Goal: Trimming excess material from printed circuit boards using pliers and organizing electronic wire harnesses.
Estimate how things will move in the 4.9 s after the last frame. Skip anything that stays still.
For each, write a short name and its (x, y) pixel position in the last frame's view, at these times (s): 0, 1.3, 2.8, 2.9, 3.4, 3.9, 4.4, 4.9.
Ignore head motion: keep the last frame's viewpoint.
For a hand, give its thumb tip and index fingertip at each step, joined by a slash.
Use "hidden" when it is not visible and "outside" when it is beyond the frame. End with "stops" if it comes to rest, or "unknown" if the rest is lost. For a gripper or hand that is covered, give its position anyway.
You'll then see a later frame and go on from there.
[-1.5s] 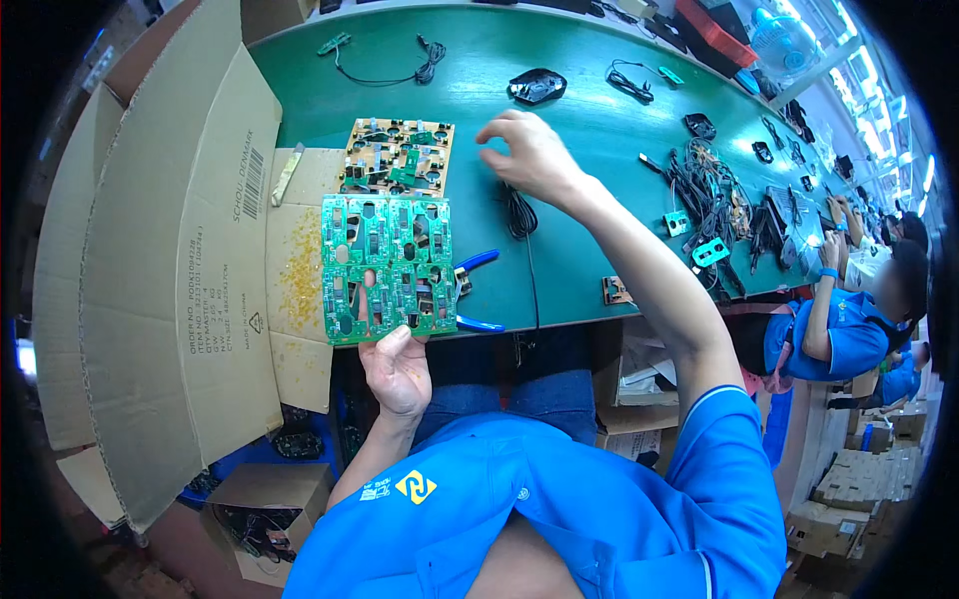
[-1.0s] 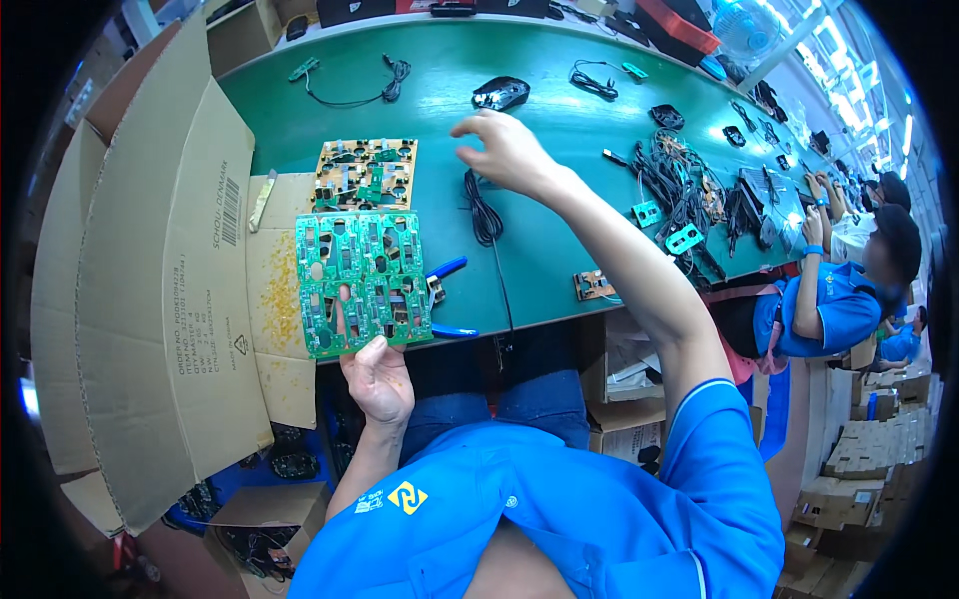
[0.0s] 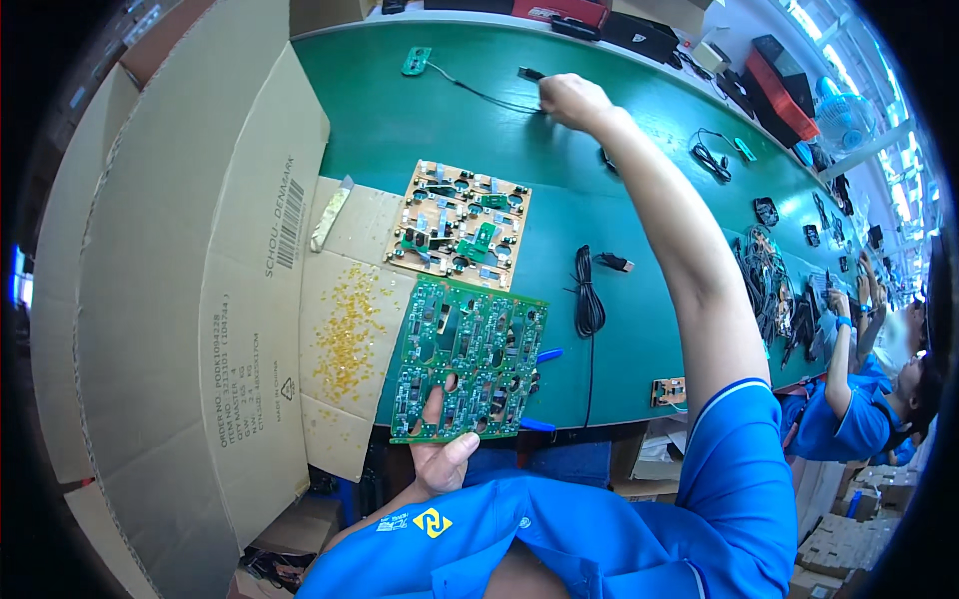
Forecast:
green circuit board panel: (469, 364) (478, 356) (484, 360) (485, 356) (463, 351) (499, 415) (540, 432) (568, 448)
blue-handled cutting pliers: (539, 391) (539, 391) (539, 391) (539, 391) (539, 391) (599, 426) (657, 459) (654, 456)
black cable with small green board: (517, 96) (664, 124) hidden hidden hidden hidden hidden hidden
left hand: (471, 453)/(434, 383) (474, 447)/(451, 377) (480, 457)/(464, 384) (478, 452)/(457, 379) (436, 443)/(424, 347) (486, 478)/(469, 401) (524, 476)/(530, 424) (529, 471)/(547, 430)
right hand: (548, 106)/(550, 104) (593, 297)/(591, 263) (479, 57)/(471, 39) (516, 104)/(504, 84) (654, 406)/(661, 381) (542, 366)/(535, 325) (647, 449)/(658, 399) (627, 443)/(625, 407)

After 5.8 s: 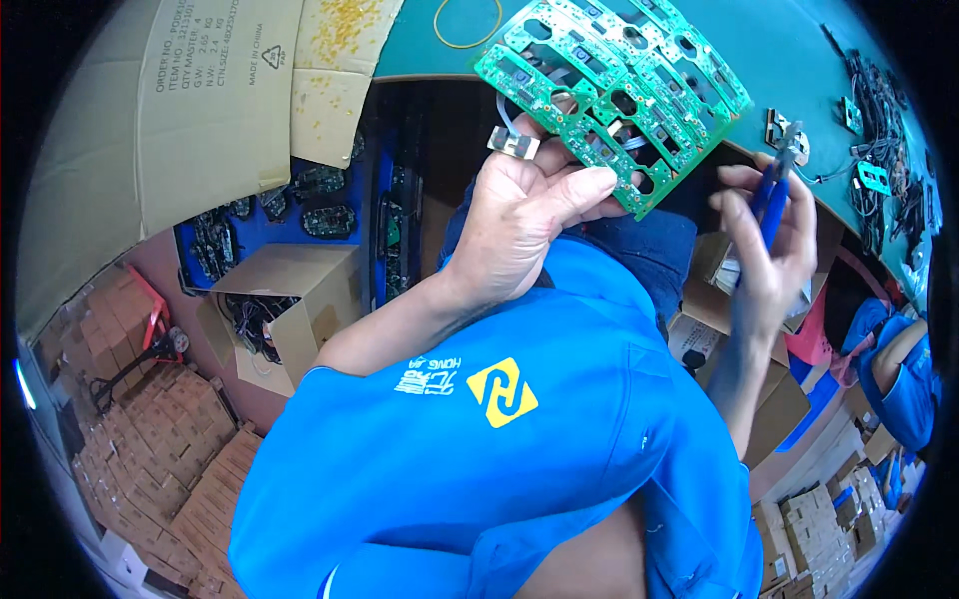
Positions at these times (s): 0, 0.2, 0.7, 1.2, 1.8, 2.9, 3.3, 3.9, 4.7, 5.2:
green circuit board panel: (614, 87) (621, 96) (622, 110) (629, 117) (637, 120) (643, 129) (646, 132) (652, 134) (660, 142) (669, 140)
blue-handled cutting pliers: (773, 192) (704, 211) (679, 205) (682, 210) (689, 208) (705, 213) (704, 223) (714, 218) (717, 228) (734, 223)
left hand: (602, 185)/(593, 108) (603, 185)/(594, 100) (604, 203)/(596, 105) (609, 212)/(604, 115) (617, 214)/(613, 124) unknown
right hand: (722, 206)/(749, 159) (708, 246)/(720, 175) (705, 257)/(696, 170) (724, 255)/(702, 173) (726, 255)/(700, 182) (732, 246)/(714, 181) (728, 251)/(712, 195) (739, 240)/(719, 177) (732, 252)/(719, 195) (740, 258)/(729, 195)

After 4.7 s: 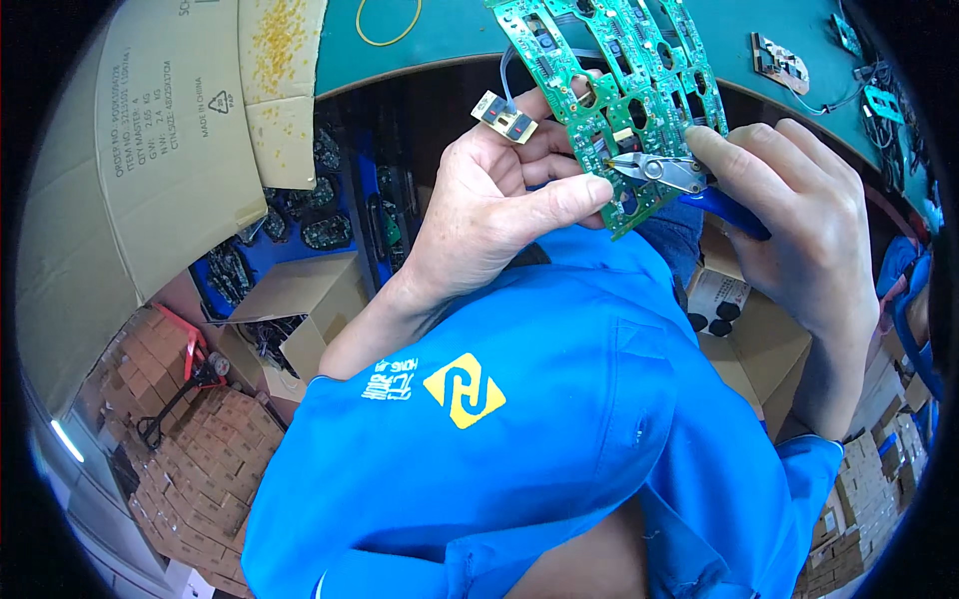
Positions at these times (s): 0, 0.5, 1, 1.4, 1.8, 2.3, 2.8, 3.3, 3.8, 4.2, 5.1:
green circuit board panel: (617, 90) (625, 87) (628, 91) (630, 94) (626, 86) (622, 82) (630, 89) (638, 93) (642, 99) (644, 111) (672, 153)
blue-handled cutting pliers: (691, 183) (706, 173) (701, 186) (697, 188) (686, 181) (699, 176) (695, 182) (699, 194) (705, 186) (703, 191) (704, 222)
right hand: (730, 201)/(700, 138) (739, 207)/(710, 138) (738, 204)/(707, 137) (743, 215)/(712, 147) (737, 204)/(699, 142) (737, 199)/(711, 129) (739, 199)/(708, 141) (742, 202)/(711, 149) (745, 193)/(710, 131) (740, 202)/(711, 143) (721, 241)/(707, 171)

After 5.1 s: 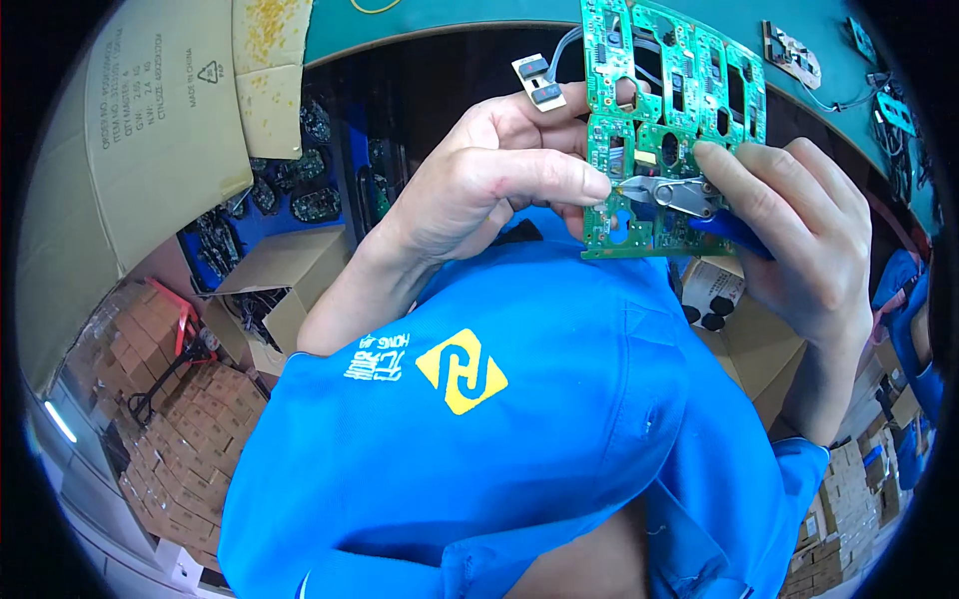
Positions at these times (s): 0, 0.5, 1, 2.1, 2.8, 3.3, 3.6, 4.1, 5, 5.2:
green circuit board panel: (670, 127) (675, 131) (671, 136) (673, 136) (679, 138) (684, 137) (686, 139) (690, 141) (686, 139) (691, 125)
blue-handled cutting pliers: (701, 204) (706, 190) (706, 199) (711, 198) (711, 206) (709, 226) (721, 204) (717, 212) (710, 224) (723, 225)
left hand: (605, 194)/(636, 108) (609, 193)/(641, 116) (622, 200)/(640, 122) (609, 204)/(643, 118) (625, 196)/(647, 122) (615, 206)/(648, 113) unknown
right hand: (718, 226)/(706, 149) (745, 217)/(712, 139) (732, 233)/(719, 155) (730, 241)/(723, 149) (734, 238)/(726, 166) (745, 250)/(722, 185) (751, 241)/(732, 165) (752, 249)/(733, 173) (754, 256)/(731, 188) (757, 265)/(739, 194)

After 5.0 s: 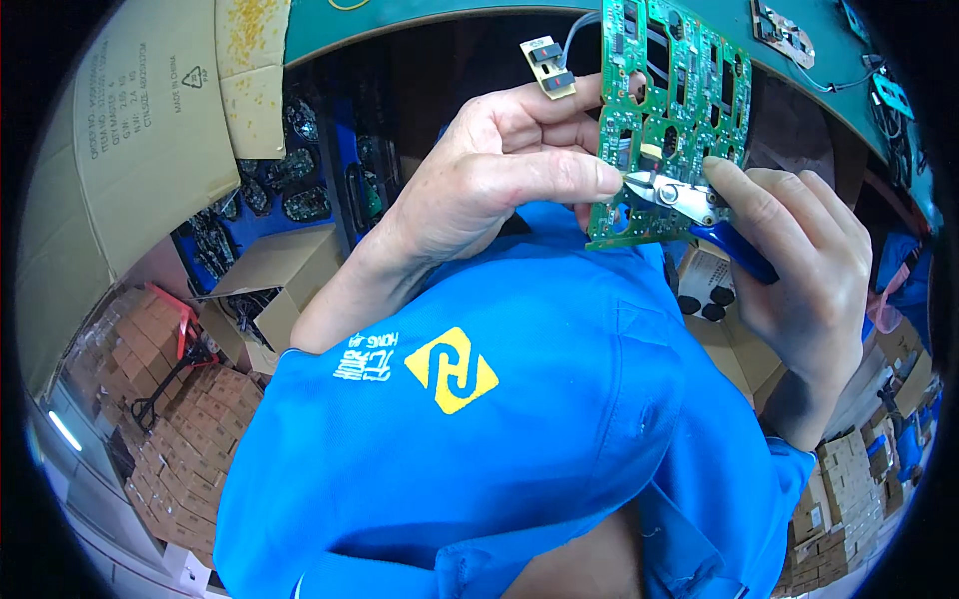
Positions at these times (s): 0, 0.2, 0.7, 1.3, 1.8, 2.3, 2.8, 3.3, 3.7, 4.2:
green circuit board panel: (670, 120) (673, 104) hidden outside outside outside outside outside outside outside
blue-handled cutting pliers: (700, 208) (713, 209) (682, 120) (671, 129) (652, 151) (736, 158) (610, 198) (650, 138) hidden (739, 4)
left hand: (615, 186)/(641, 98) (612, 166)/(636, 75) outside outside (591, 104)/(599, 100) (584, 89)/(577, 91) (548, 17)/(614, 52) (550, 33)/(617, 56) (618, 128)/(610, 127) (593, 96)/(605, 58)
right hand: (749, 241)/(721, 170) (752, 250)/(729, 175) (741, 181)/(734, 97) (666, 168)/(665, 93) (663, 178)/(663, 115) (734, 190)/(750, 141) (605, 222)/(595, 163) (655, 171)/(656, 122) outside (684, 26)/outside

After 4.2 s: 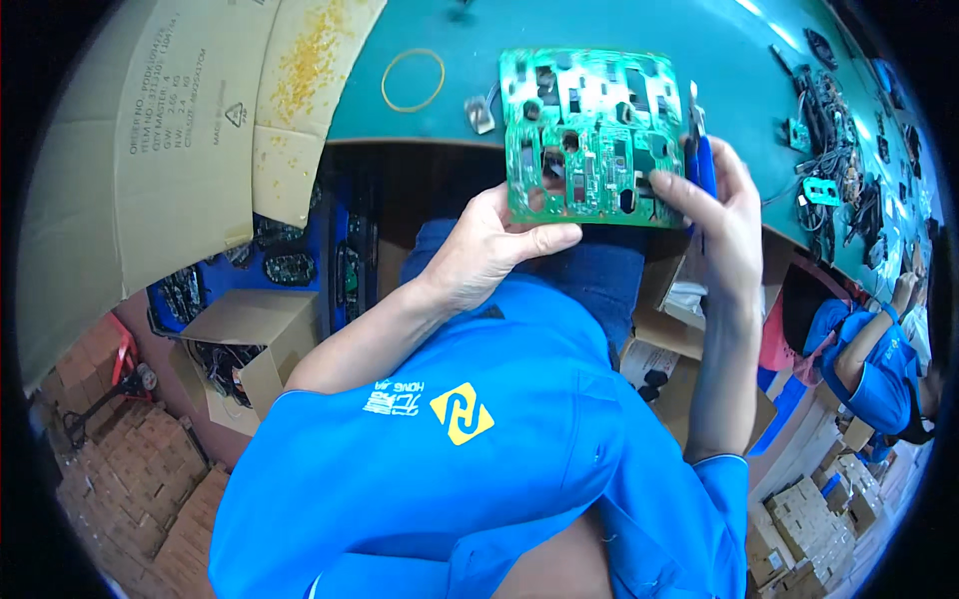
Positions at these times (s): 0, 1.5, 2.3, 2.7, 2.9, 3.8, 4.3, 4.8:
green circuit board panel: (593, 138) (575, 167) (580, 168) (580, 167) (580, 168) (580, 163) (589, 163) (591, 163)
blue-handled cutting pliers: (698, 154) (623, 239) (631, 239) (629, 239) (630, 240) (640, 253) (627, 231) (628, 230)
left hand: (574, 226)/(585, 192) (585, 248)/(607, 218) (590, 251)/(605, 204) (585, 248)/(608, 214) (584, 249)/(608, 215) (582, 237)/(587, 185) (581, 238)/(581, 181) (581, 238)/(578, 176)
right hand: (652, 176)/(668, 142) (654, 285)/(640, 212) (663, 282)/(648, 216) (666, 275)/(650, 211) (668, 271)/(646, 211) (667, 282)/(652, 223) (653, 270)/(642, 208) (653, 265)/(644, 209)

